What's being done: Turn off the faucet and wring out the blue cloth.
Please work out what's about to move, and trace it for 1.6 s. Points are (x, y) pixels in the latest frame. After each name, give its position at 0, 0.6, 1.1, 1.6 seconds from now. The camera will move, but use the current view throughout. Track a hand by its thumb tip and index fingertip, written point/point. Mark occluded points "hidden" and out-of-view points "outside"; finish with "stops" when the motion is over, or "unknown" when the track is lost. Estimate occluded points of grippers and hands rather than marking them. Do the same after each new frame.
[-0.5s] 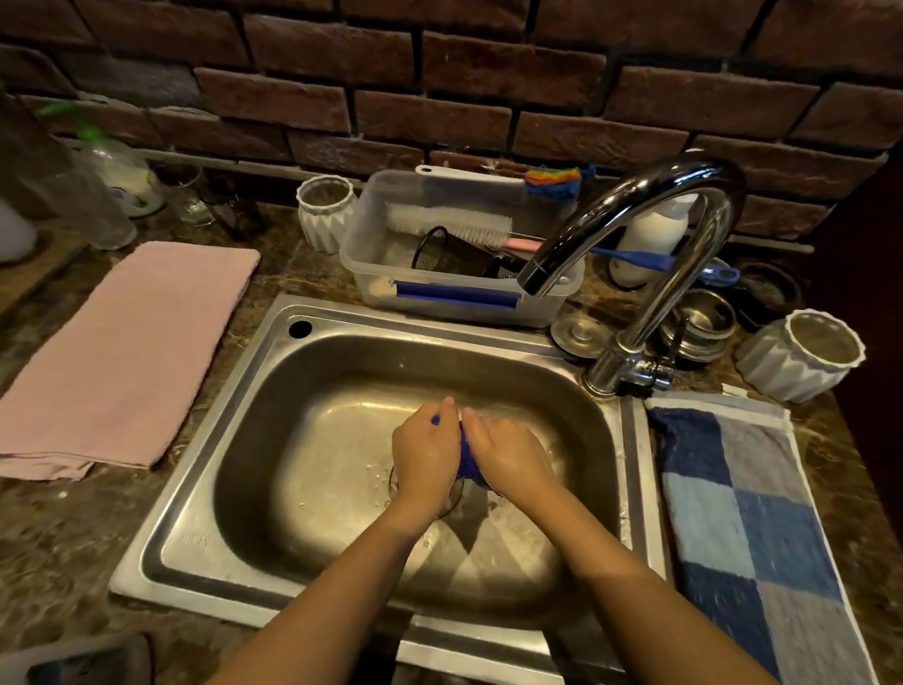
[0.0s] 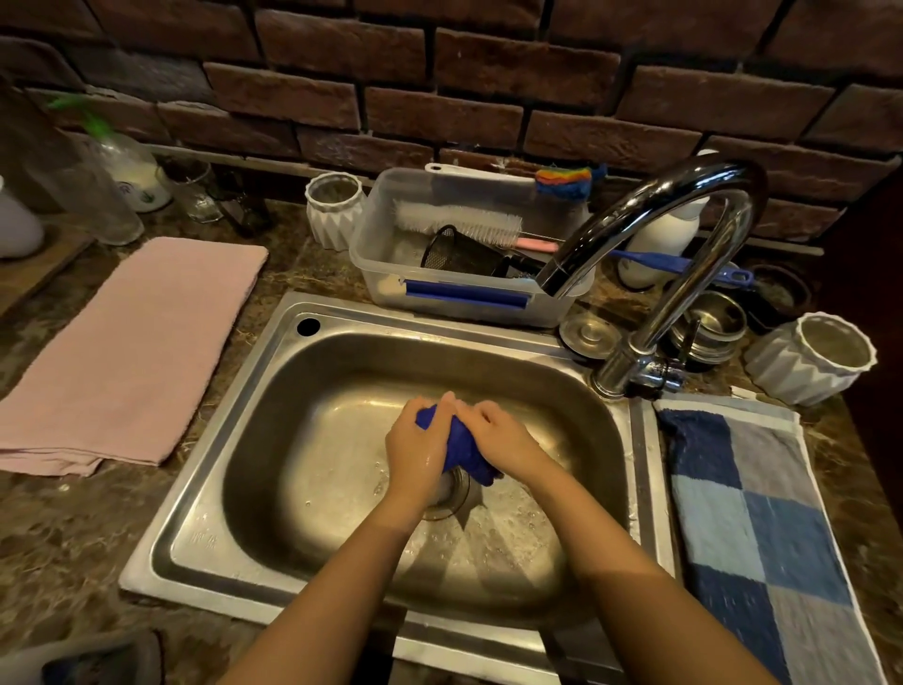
blue cloth: (460, 443) (445, 436) (461, 433) (482, 445)
left hand: (448, 394)/(449, 418) (435, 404)/(449, 412) (438, 371)/(450, 411) (455, 348)/(463, 395)
right hand: (454, 397)/(458, 426) (446, 402)/(446, 399) (461, 397)/(467, 425) (495, 380)/(462, 428)

